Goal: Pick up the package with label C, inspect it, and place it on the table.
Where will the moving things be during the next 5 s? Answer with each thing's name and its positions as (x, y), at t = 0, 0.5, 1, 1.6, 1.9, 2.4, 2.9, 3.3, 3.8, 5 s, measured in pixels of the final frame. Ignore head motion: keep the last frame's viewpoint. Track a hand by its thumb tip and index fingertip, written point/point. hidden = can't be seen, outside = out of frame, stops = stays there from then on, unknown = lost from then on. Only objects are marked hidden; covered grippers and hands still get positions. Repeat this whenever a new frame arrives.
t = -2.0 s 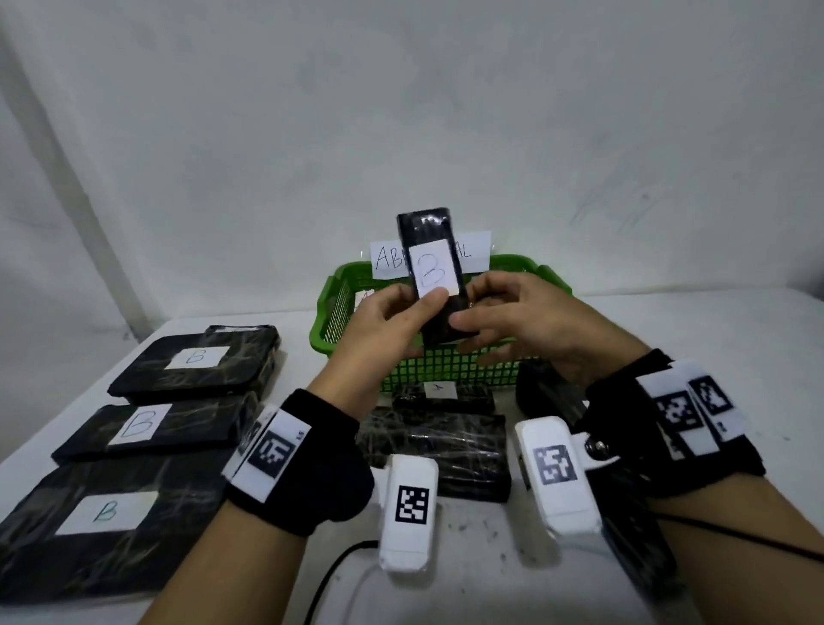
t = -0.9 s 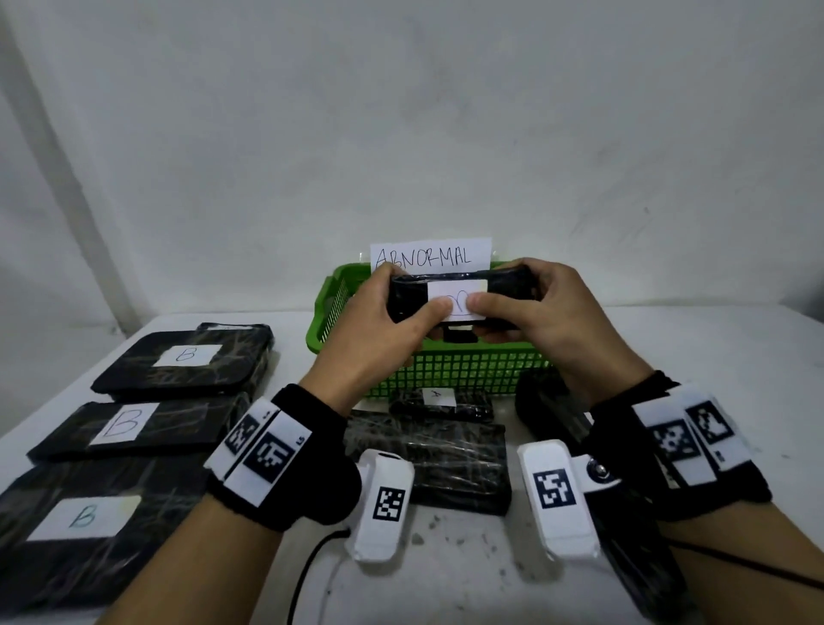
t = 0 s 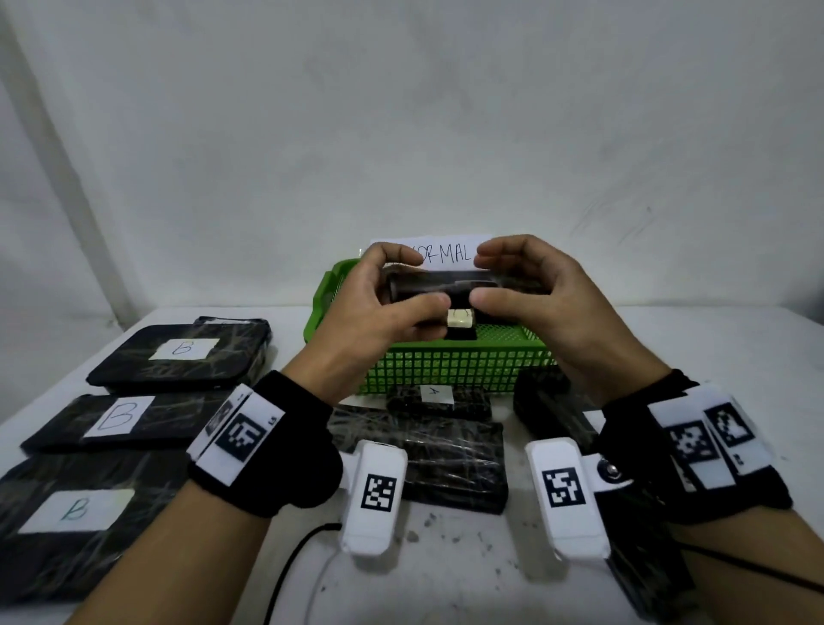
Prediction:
small black package labeled B: (457, 285) (458, 290) (451, 297) (454, 288) (463, 303) (465, 299) (472, 326) (450, 325) (433, 309) (438, 312)
left hand: (448, 303)/(425, 266) (442, 300)/(432, 271) (436, 285)/(427, 283) (419, 295)/(415, 253) (436, 298)/(422, 265) (436, 285)/(421, 246) (451, 297)/(459, 243) (425, 285)/(417, 272) (415, 279)/(430, 289) (454, 289)/(437, 226)
right hand: (469, 297)/(475, 259) (470, 294)/(481, 265) (466, 288)/(471, 288) (458, 300)/(482, 250) (463, 306)/(485, 259) (472, 309)/(481, 289) (486, 263)/(433, 263) (461, 314)/(454, 255) (435, 319)/(429, 260) (434, 333)/(445, 296)

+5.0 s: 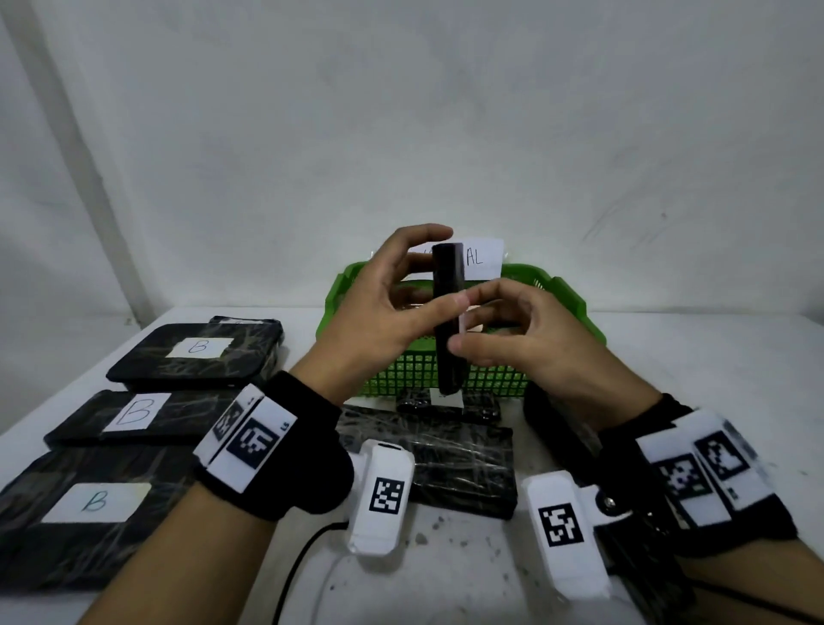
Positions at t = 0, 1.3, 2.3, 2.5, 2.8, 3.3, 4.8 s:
small black package labeled B: (449, 317) (495, 300) (489, 312) (479, 307) (482, 308) (470, 309) (242, 544)
left hand: (465, 295)/(450, 232) (511, 365)/(512, 288) (475, 349)/(487, 313) (464, 345)/(480, 303) (458, 354)/(478, 298) (448, 321)/(482, 301) (194, 518)/(212, 479)
right hand: (445, 338)/(456, 301) (516, 262)/(523, 241) (508, 266)/(507, 244) (514, 253)/(504, 248) (510, 256)/(498, 270) (505, 267)/(506, 253) (252, 498)/(262, 481)

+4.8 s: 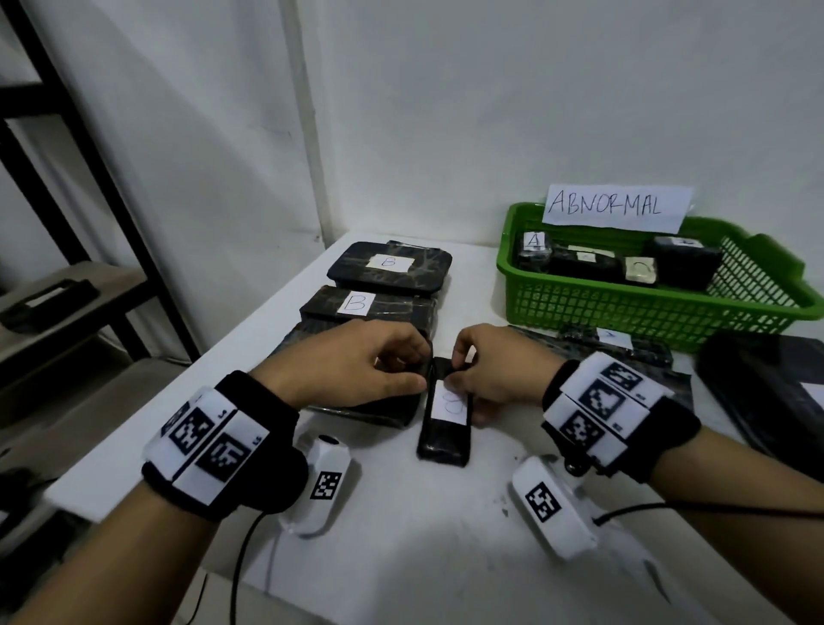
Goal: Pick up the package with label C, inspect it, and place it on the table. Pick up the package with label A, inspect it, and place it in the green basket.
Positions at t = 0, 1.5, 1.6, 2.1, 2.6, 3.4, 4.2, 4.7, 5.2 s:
large black package with red A label: (605, 365) (716, 244) (735, 214) (750, 262) (763, 233) (750, 196) (730, 213) (762, 207) (752, 221)
left hand: (427, 379)/(434, 356) (694, 244)/(677, 227) (679, 217)/(659, 208) (718, 223)/(718, 179) (723, 233)/(740, 186) (716, 178)/(637, 139) (684, 219)/(643, 178) (685, 163)/(664, 190) (715, 203)/(656, 204)
right hand: (447, 381)/(453, 371) (809, 193)/(794, 194) outside/(817, 185) (820, 239)/outside (786, 244)/(798, 204) outside (770, 230)/(815, 189) (805, 210)/outside (805, 212)/outside

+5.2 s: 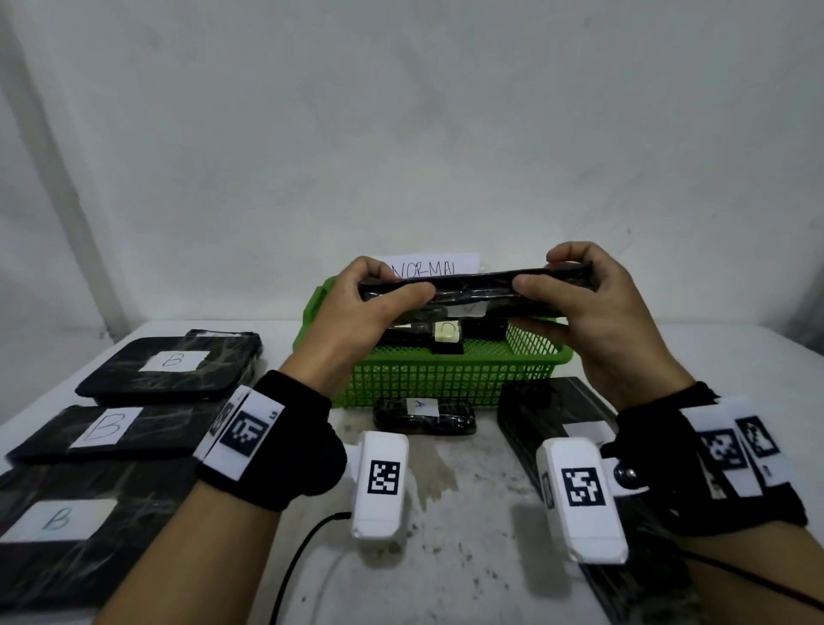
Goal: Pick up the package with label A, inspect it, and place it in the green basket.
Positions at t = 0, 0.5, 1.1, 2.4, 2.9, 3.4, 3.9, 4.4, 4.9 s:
large black package with red A label: (474, 294) (465, 277) (466, 299) (465, 284) (476, 302) (475, 303) (498, 298) (474, 301) (464, 308)
left hand: (437, 282)/(402, 283) (412, 289)/(385, 247) (435, 291)/(386, 255) (409, 285)/(385, 279) (435, 307)/(405, 273) (413, 265)/(409, 284) (401, 271)/(451, 289) (448, 277)/(461, 293) (442, 272)/(470, 298)
right hand: (516, 281)/(545, 259) (523, 258)/(544, 237) (484, 293)/(539, 258) (516, 259)/(542, 237) (501, 302)/(553, 252) (504, 295)/(545, 254) (558, 255)/(571, 232) (492, 278)/(475, 219) (460, 334)/(451, 257)

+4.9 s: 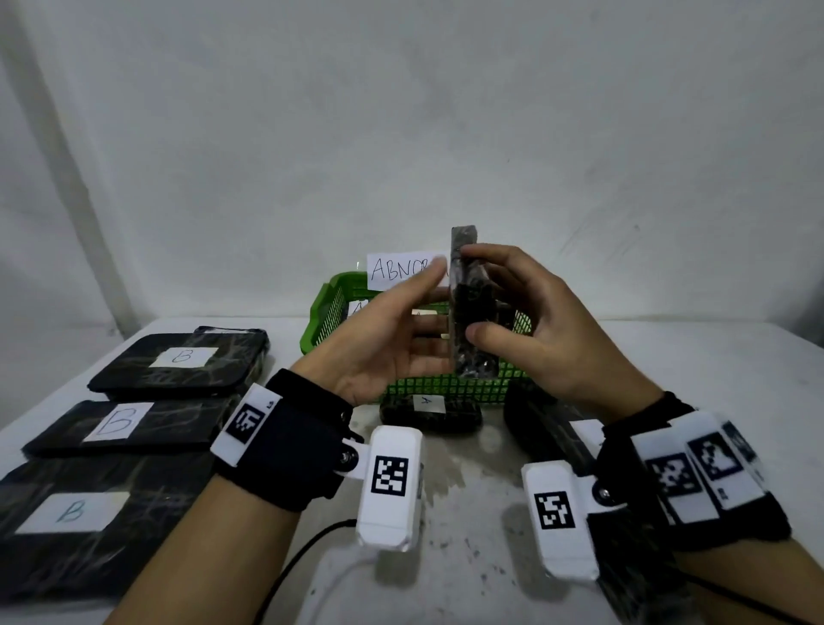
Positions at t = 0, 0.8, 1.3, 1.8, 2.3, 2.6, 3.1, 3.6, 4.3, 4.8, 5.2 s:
large black package with red A label: (472, 304) (500, 290) (493, 271) (503, 276) (460, 292) (501, 288) (489, 276) (504, 269) (497, 233) (455, 269) (428, 289)
left hand: (450, 268)/(478, 295) (474, 361)/(484, 280) (447, 345)/(467, 270) (446, 330)/(486, 278) (465, 305)/(452, 279) (475, 363)/(480, 282) (487, 326)/(472, 263) (473, 322)/(480, 250) (481, 294)/(457, 243) (443, 256)/(469, 206) (403, 298)/(398, 256)
right hand: (469, 331)/(460, 253) (477, 316)/(516, 231) (553, 218)/(494, 234) (508, 282)/(508, 246) (475, 300)/(471, 252) (489, 288)/(500, 253) (480, 292)/(507, 227) (515, 272)/(500, 226) (531, 233)/(531, 204) (509, 246)/(517, 175) (481, 275)/(482, 272)

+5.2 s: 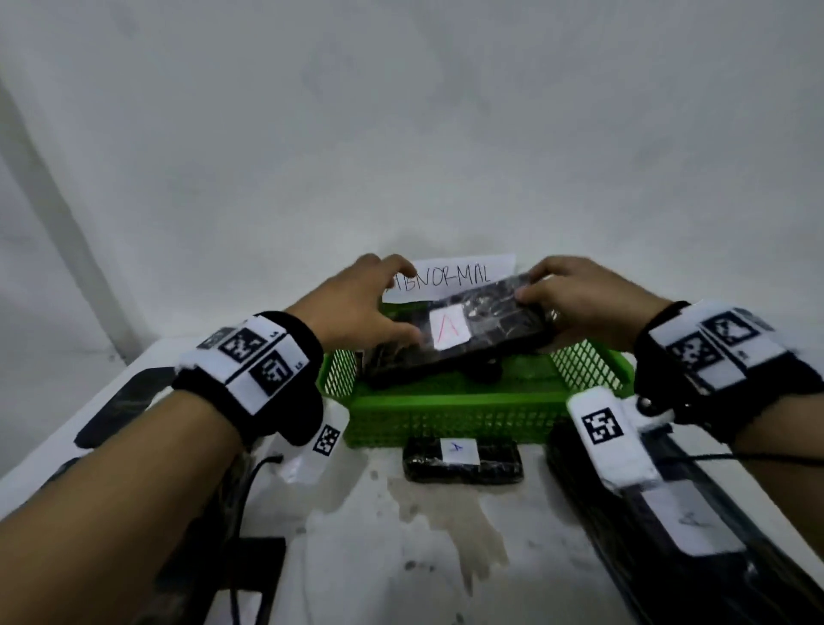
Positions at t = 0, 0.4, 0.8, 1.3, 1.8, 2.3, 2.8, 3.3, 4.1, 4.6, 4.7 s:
large black package with red A label: (457, 327) (443, 377) (435, 384) stops
small black package with blue A label: (461, 460) (461, 460) (461, 460) (461, 460) (454, 472) (443, 406) (441, 301) (435, 311) (436, 304) (444, 318) (452, 316)
left hand: (426, 332)/(417, 276) (467, 381)/(466, 384) (469, 369)/(470, 367) (474, 409)/(467, 391) (433, 472)/(426, 456) (449, 473)/(389, 445) (432, 353)/(425, 311) (399, 329)/(392, 274) (411, 313)/(413, 277) (419, 346)/(412, 313) (425, 344)/(414, 314)
right hand: (518, 297)/(517, 292) (489, 382)/(503, 384) (492, 364)/(483, 368) (504, 407)/(518, 404) (498, 515)/(494, 478) (499, 407)/(493, 366) (470, 287)/(463, 259) (467, 336)/(464, 317) (451, 321)/(466, 306) (462, 329)/(448, 323) (467, 321)/(455, 323)

